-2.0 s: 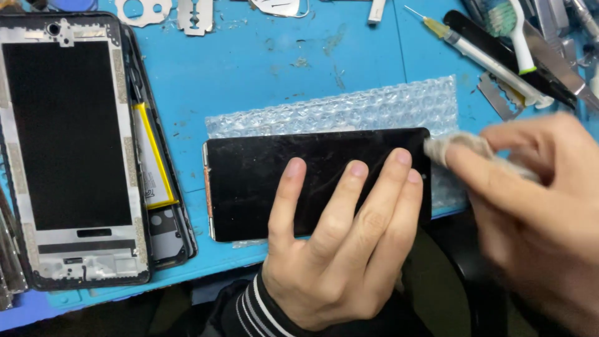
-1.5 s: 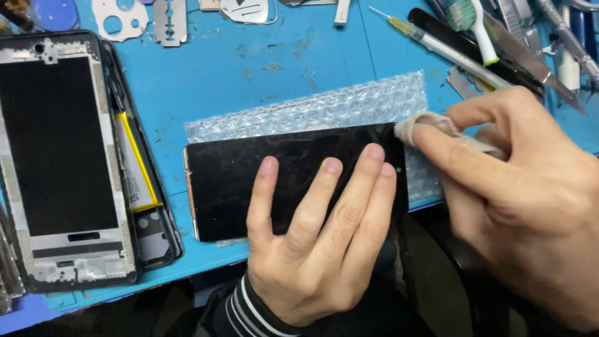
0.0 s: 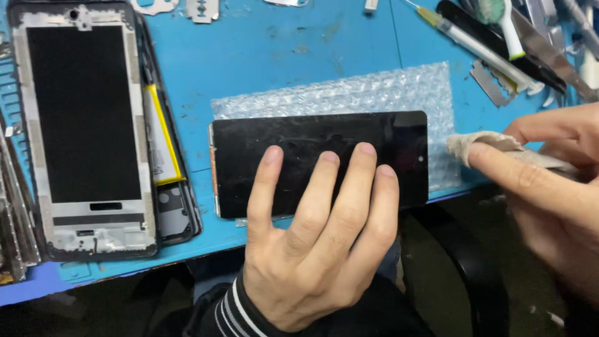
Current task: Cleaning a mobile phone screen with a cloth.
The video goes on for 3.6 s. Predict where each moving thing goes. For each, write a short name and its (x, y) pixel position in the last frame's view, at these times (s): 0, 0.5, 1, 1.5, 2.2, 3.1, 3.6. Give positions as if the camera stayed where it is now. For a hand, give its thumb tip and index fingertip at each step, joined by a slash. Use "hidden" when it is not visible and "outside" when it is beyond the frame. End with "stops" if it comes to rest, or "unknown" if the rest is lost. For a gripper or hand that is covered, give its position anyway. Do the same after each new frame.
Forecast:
small off-white cleaning cloth: (489, 142) (506, 129) (440, 140) (437, 165) (483, 169) (446, 151) (445, 143)
left hand: (379, 182)/(389, 170) (360, 169)/(367, 160) (367, 170)/(369, 155) (368, 163)/(376, 159) (371, 161)/(381, 159) (366, 166)/(371, 154) (364, 160)/(371, 156)
right hand: (506, 184)/(470, 152) (491, 160)/(486, 138) (434, 185)/(412, 163) (438, 178)/(419, 160) (453, 202)/(463, 186) (448, 187)/(427, 163) (449, 173)/(425, 156)

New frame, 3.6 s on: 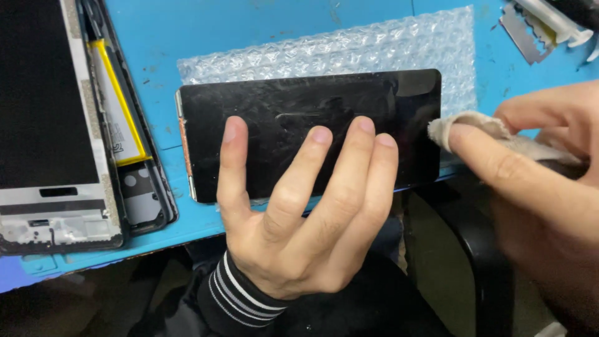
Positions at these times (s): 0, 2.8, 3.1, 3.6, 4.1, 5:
small off-white cleaning cloth: (479, 125) (482, 126) (475, 131) (525, 135) (450, 149) (488, 169)
left hand: (380, 143)/(388, 138) (377, 146)/(386, 137) (374, 146)/(380, 139) (368, 141)/(375, 140) (364, 168)/(366, 162) (366, 155)/(371, 149)
right hand: (480, 161)/(454, 141) (487, 180)/(455, 147) (478, 180)/(469, 158) (501, 172)/(493, 150) (434, 186)/(453, 232) (469, 212)/(457, 186)

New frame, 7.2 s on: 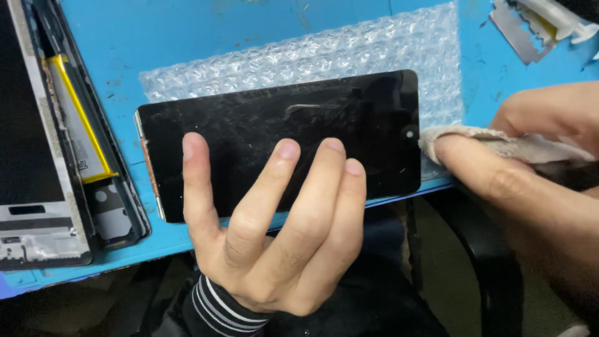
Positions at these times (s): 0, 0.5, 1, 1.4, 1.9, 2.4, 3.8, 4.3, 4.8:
small off-white cleaning cloth: hidden hidden (486, 159) (468, 140) (464, 142) (472, 138) (468, 139) (466, 121) (463, 98)
left hand: (353, 162)/(358, 162) (350, 146)/(361, 160) (362, 154)/(371, 166) (353, 163)/(363, 167) (349, 165)/(360, 167) (345, 169)/(353, 165) (345, 164)/(352, 168) (346, 163)/(350, 164) (356, 191)/(359, 179)

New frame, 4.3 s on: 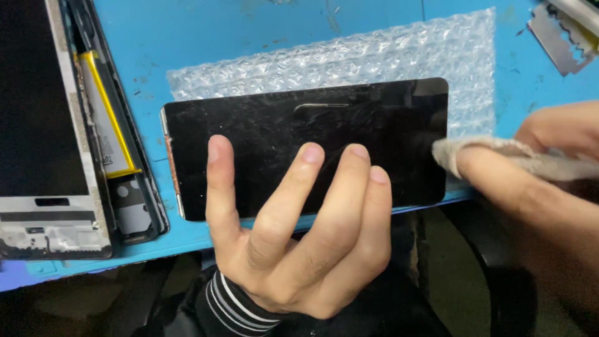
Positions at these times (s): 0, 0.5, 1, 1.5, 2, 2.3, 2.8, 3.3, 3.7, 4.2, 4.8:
small off-white cleaning cloth: (490, 131) (492, 108) (481, 104) (477, 111) (499, 113) (511, 124) (485, 121) (480, 119) (447, 117) (483, 110) (443, 113)
left hand: (373, 168)/(379, 169) (386, 196)/(390, 184) (371, 193)/(371, 199) (378, 201)/(379, 208) (383, 206)/(381, 215) (384, 203)/(383, 218) (374, 204)/(377, 214) (369, 204)/(367, 215) (359, 203)/(361, 213) (368, 200)/(364, 219) (367, 204)/(362, 218)

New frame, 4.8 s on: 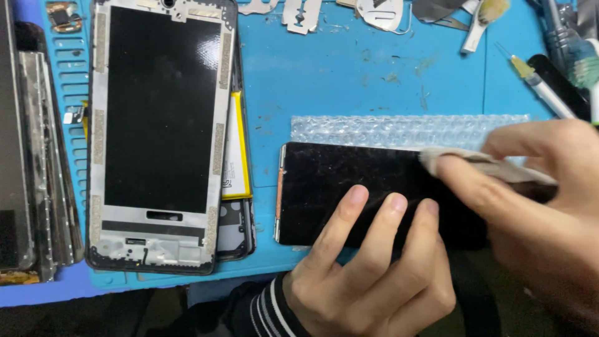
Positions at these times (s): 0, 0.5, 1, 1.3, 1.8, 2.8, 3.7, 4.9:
small off-white cleaning cloth: (472, 160) (466, 162) (468, 161) (475, 161) (488, 159) (480, 161) (445, 159) (451, 163)
left hand: (430, 228)/(433, 239) (437, 236)/(439, 240) (434, 233)/(435, 238) (436, 233)/(437, 237) (435, 233)/(436, 241) (433, 237)/(431, 238) (433, 244)/(434, 239) (433, 245)/(428, 244)
right hand: (478, 205)/(432, 166) (455, 192)/(428, 170) (469, 210)/(447, 166) (481, 202)/(445, 165) (493, 193)/(454, 162) (492, 188)/(449, 161) (458, 199)/(415, 164) (452, 214)/(422, 169)

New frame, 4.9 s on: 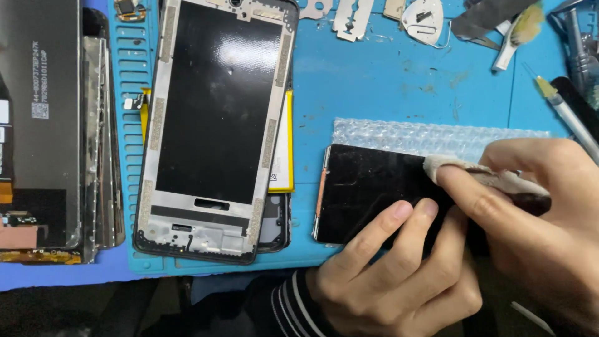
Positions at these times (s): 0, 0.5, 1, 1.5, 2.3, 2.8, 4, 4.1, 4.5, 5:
small off-white cleaning cloth: (475, 171) (476, 174) (495, 176) (484, 178) (487, 182) (491, 182) (478, 174) (458, 174) (470, 175) (473, 179)
left hand: (467, 246)/(461, 245) (466, 244)/(464, 245) (470, 244)/(471, 247) (466, 245)/(469, 246) (464, 249)/(463, 253) (463, 249)/(459, 252) (456, 250)/(453, 252) (458, 251)/(456, 250) (456, 251)/(452, 258) (456, 256)/(455, 257)
right hand: (472, 221)/(449, 176) (482, 198)/(456, 168) (502, 212)/(463, 172) (491, 213)/(463, 176) (502, 191)/(458, 167) (481, 231)/(448, 201) (484, 211)/(447, 177) (470, 223)/(434, 176) (474, 210)/(436, 173) (478, 224)/(439, 180)

